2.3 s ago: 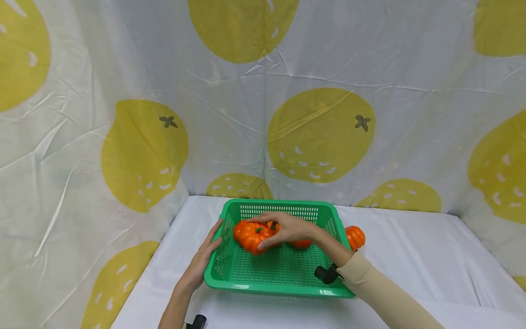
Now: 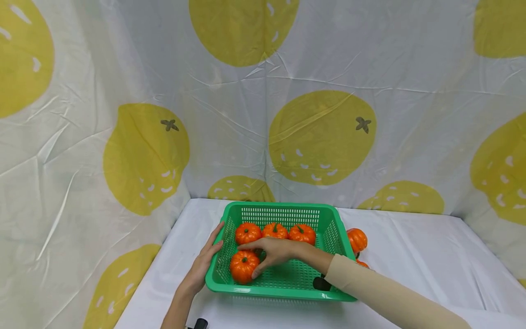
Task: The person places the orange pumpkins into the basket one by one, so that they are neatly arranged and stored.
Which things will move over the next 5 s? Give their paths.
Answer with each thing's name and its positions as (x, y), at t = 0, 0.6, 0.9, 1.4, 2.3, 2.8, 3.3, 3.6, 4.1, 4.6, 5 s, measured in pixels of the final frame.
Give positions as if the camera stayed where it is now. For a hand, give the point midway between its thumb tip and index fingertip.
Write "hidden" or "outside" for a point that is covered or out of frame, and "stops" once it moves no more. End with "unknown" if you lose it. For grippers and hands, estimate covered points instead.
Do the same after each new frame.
small orange pumpkin: (356, 240) (356, 240) (356, 240) (356, 241) (373, 244) (373, 248) (382, 255) (376, 253) (380, 256) (385, 258) (391, 264)
right hand: (250, 263) (307, 218) (362, 220) (365, 237) (382, 240) (377, 243) (385, 249) (380, 251) (384, 251) (389, 253) (397, 260)

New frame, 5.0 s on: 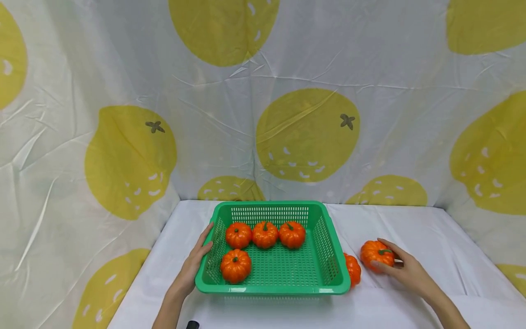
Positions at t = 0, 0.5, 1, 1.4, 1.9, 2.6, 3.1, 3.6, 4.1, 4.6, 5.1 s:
small orange pumpkin: (377, 256) (359, 231) (296, 236) (279, 251) (277, 262) (278, 262) (271, 262) stops
right hand: (383, 252) (365, 227) (300, 232) (281, 248) (276, 260) (281, 261) (275, 259) (285, 246) (358, 248) (361, 267) (356, 272)

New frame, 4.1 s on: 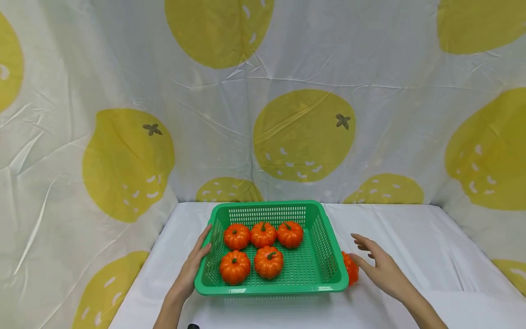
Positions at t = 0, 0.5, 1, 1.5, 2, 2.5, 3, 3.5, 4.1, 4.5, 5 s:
small orange pumpkin: (349, 269) (349, 269) (350, 268) (351, 268) (356, 268) (369, 265) (364, 265) (371, 266) (375, 268) (370, 267) (370, 269)
right hand: (355, 245) (359, 264) (354, 269) (356, 268) (367, 266) (379, 261) (373, 261) (376, 263) (378, 264) (371, 263) (380, 268)

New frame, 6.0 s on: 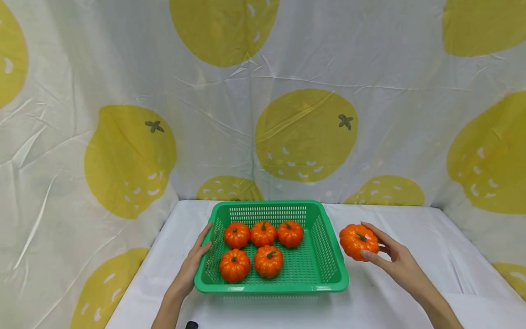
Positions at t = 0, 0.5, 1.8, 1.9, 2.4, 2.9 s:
small orange pumpkin: (359, 241) (314, 241) (299, 258) stops
right hand: (368, 239) (320, 237) (302, 253) (302, 253) (302, 256) (303, 248)

